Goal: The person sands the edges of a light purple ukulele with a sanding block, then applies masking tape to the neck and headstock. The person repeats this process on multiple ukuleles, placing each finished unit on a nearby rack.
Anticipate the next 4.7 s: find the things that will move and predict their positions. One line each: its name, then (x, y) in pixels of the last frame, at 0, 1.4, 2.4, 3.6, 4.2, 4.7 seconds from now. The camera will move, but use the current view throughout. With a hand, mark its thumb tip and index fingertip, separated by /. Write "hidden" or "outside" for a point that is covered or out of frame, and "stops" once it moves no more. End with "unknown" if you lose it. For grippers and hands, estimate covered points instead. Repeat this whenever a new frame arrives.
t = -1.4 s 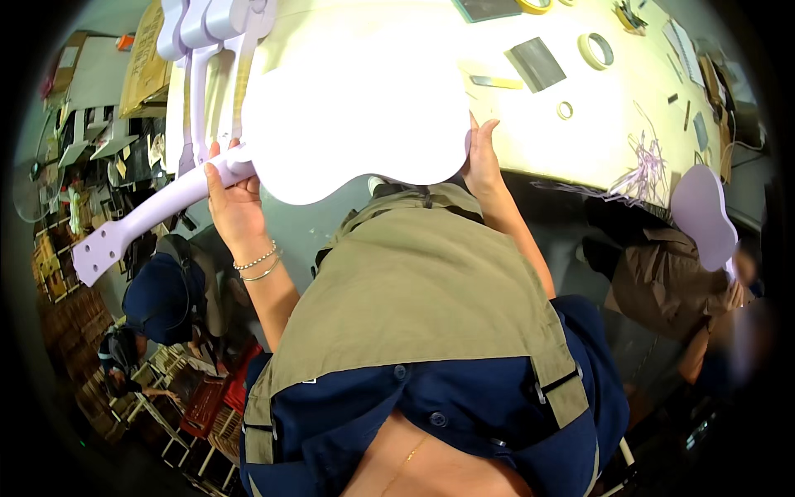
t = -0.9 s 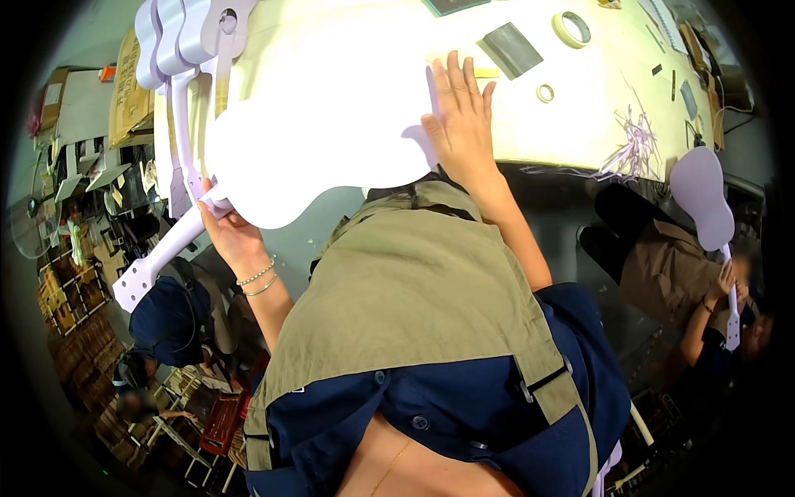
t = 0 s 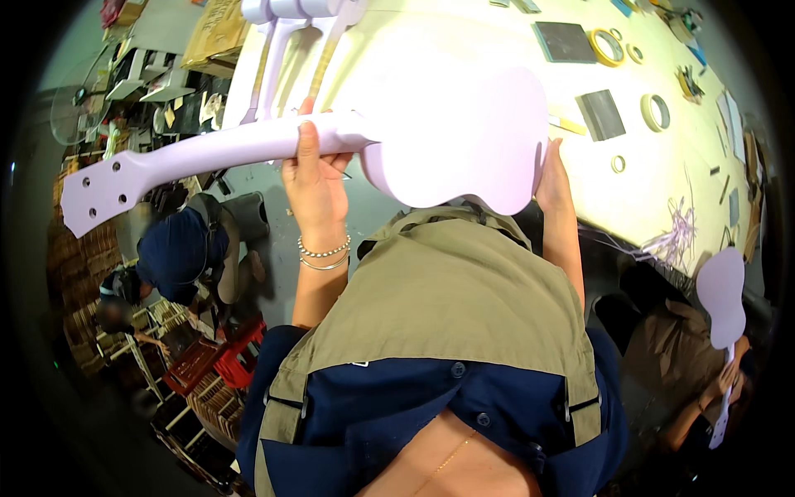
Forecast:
light purple ukulele: (404, 139) (362, 139) (374, 119) (477, 79) (468, 92) (525, 47)
purple-painted masking tape strip: hidden hidden hidden hidden outside (393, 160)
left hand: (300, 124)/(308, 103) (319, 74)/(309, 51) (354, 11)/outside unknown
right hand: (554, 137)/(527, 130) (539, 141)/(499, 155) (564, 128)/(517, 126) (424, 50)/outside (400, 42)/outside outside

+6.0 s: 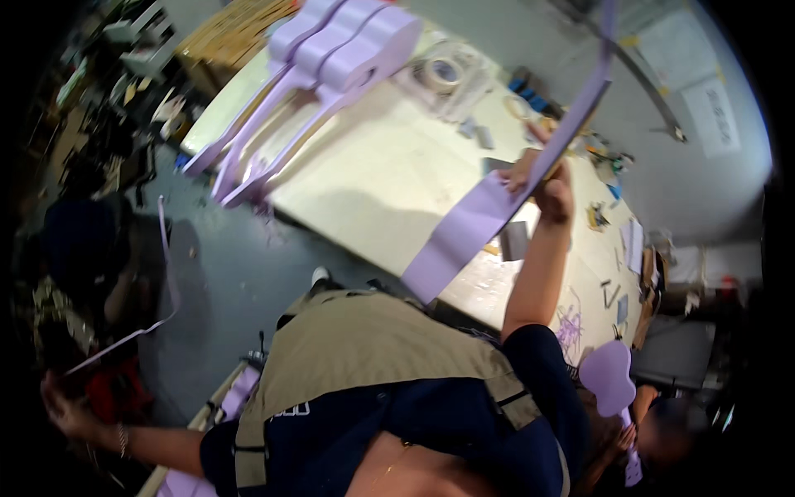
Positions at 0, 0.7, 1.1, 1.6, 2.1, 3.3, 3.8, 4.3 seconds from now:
light purple ukulele: (491, 209) (457, 213) (475, 277) (453, 266) (454, 272) (453, 272) (453, 260) (454, 264)
purple-painted masking tape strip: (171, 304) (270, 192) hidden hidden hidden hidden hidden hidden
yellow-handled scraper blade: (489, 248) (489, 248) (489, 248) (489, 248) (481, 248) (499, 198) (473, 196) (473, 197)
left hand: (59, 379)/(56, 369) (274, 195)/(275, 198) (276, 186)/(275, 187) (267, 201)/(260, 191) (442, 208)/(443, 215) (448, 230)/(433, 216) (431, 213)/(448, 226) (431, 213)/(440, 218)
right hand: (548, 195)/(525, 132) (477, 189)/(490, 167) (477, 234)/(466, 241) (439, 218)/(433, 217) (485, 257)/(486, 249) (485, 204)/(481, 203) (456, 209)/(455, 205) (458, 214)/(457, 210)

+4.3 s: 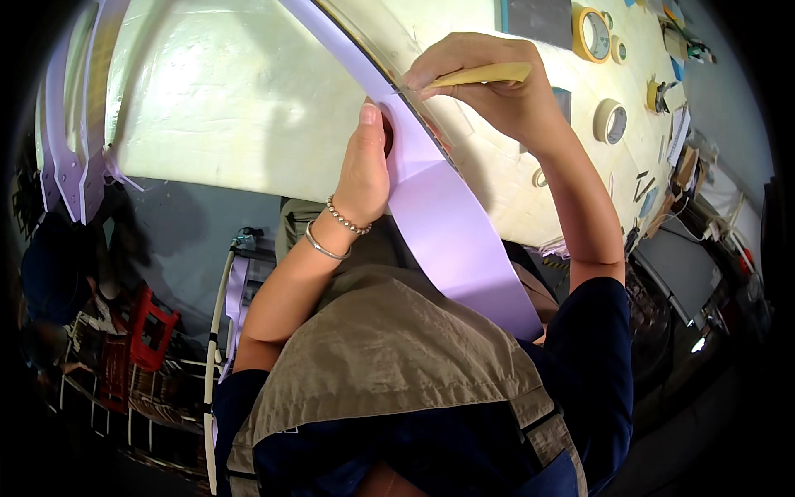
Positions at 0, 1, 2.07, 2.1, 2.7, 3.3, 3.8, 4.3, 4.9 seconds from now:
yellow-handled scraper blade: (472, 76) (510, 152) outside outside outside outside (436, 23) (479, 82) (497, 20)
left hand: (366, 101)/(399, 79) (365, 101)/(389, 76) (417, 131)/(399, 88) (415, 130)/(399, 89) (407, 122)/(402, 88) (404, 120)/(396, 87) (380, 112)/(403, 86) (372, 107)/(396, 83) (417, 127)/(387, 83)
right hand: (432, 99)/(428, 91) (470, 154)/(466, 146) outside outside outside (353, 1)/(342, 2) (399, 56)/(386, 46) (434, 98)/(426, 84) (519, 78)/(550, 63)

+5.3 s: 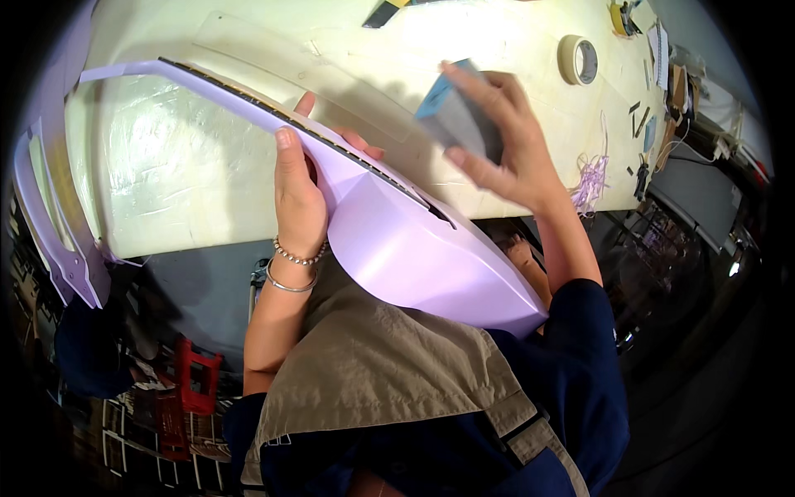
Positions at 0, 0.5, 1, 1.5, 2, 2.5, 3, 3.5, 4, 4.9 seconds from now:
light purple ukulele: (373, 217) (373, 214) (373, 212) (376, 204) (381, 202) (385, 203) (390, 196) (243, 175) (225, 109) (249, 151)
gray and blue sanding block: (457, 114) (414, 140) (381, 135) (336, 127) (204, 45) (299, 104) (216, 10) (646, 88) (501, 178) (459, 178)
left hand: (276, 126)/(312, 100) (278, 126)/(314, 98) (277, 126)/(320, 96) (284, 133)/(328, 102) (302, 135)/(342, 107) (296, 130)/(341, 102) (316, 125)/(340, 100) unknown
right hand: (456, 149)/(456, 72) (411, 176)/(401, 118) (394, 165)/(385, 108) (345, 134)/(342, 82) (188, 49)/(210, 10) (301, 106)/(301, 58) outside (679, 56)/(640, 11) (502, 168)/(499, 134) (450, 196)/(456, 160)

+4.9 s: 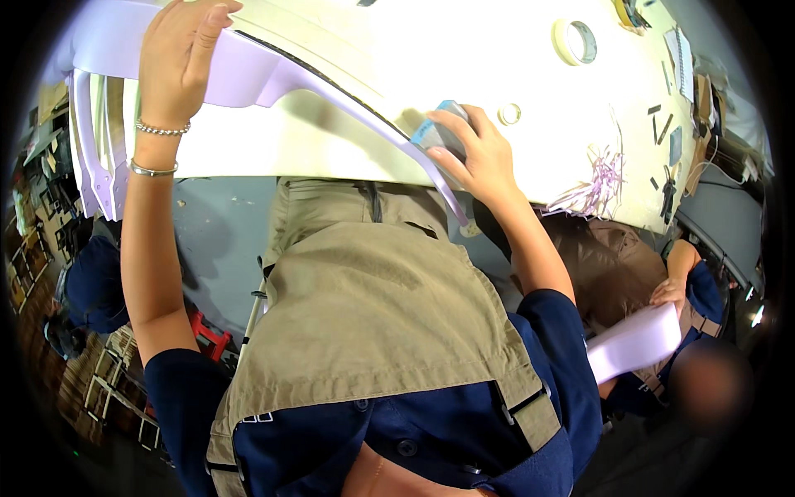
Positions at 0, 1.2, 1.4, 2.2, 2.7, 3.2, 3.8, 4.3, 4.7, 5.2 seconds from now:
light purple ukulele: (242, 68) (222, 65) (224, 66) (215, 67) (220, 70) (223, 71) (221, 71) (223, 70) (234, 73) (237, 81)
yellow-handled scraper blade: outside outside outside (299, 29) (284, 22) (298, 34) outside hidden hidden hidden
gray and blue sanding block: (441, 137) (458, 61) (465, 61) (465, 61) (465, 61) (465, 61) (465, 61) (454, 42) (361, 66) (359, 73)
left hand: (218, 7)/(236, 4) (211, 11)/(227, 20) (209, 13)/(225, 19) (203, 6)/(221, 18) (202, 14)/(219, 21) (197, 14)/(218, 26) (176, 31)/(227, 22) (204, 19)/(218, 23) (181, 34)/(212, 34) (199, 44)/(225, 36)
right hand: (427, 149)/(433, 115) (431, 37)/(442, 20) outside/(412, 7) (313, 51)/(301, 47) (299, 48)/(289, 44) (318, 57)/(305, 52) (368, 16)/(369, 14) (448, 69)/(428, 42) (343, 95)/(349, 51) (338, 92)/(337, 54)

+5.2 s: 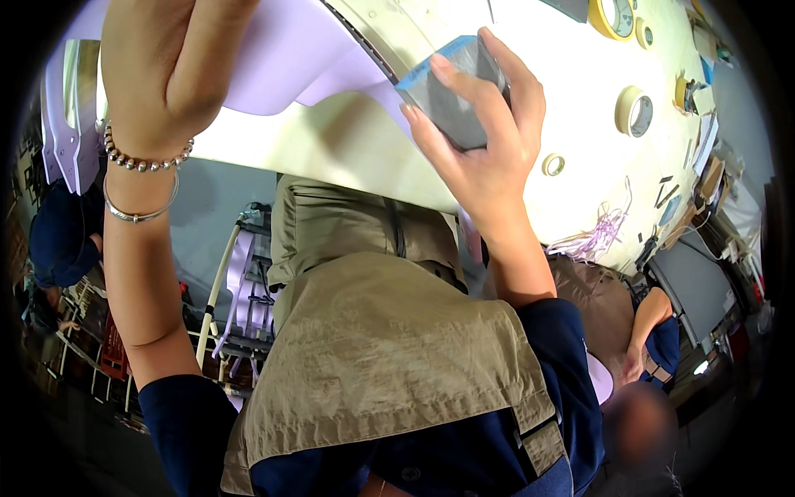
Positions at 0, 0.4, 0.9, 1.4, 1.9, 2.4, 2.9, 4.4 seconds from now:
light purple ukulele: (292, 56) (297, 53) (296, 55) (306, 58) (290, 65) (407, 294) (351, 426) (294, 307)
gray and blue sanding block: (455, 94) (448, 75) (431, 52) (439, 76) (561, 126) stops
left hand: outside outside outside outside (258, 87)/(334, 0) (372, 306)/(423, 336) (364, 389)/(396, 415) (299, 277)/(316, 274)
right hand: (417, 106)/(440, 63) (414, 99)/(438, 56) (398, 76)/(421, 32) (414, 112)/(435, 71) (453, 206)/(464, 183) (397, 340)/(407, 318) (296, 441)/(318, 446) (270, 317)/(268, 319)

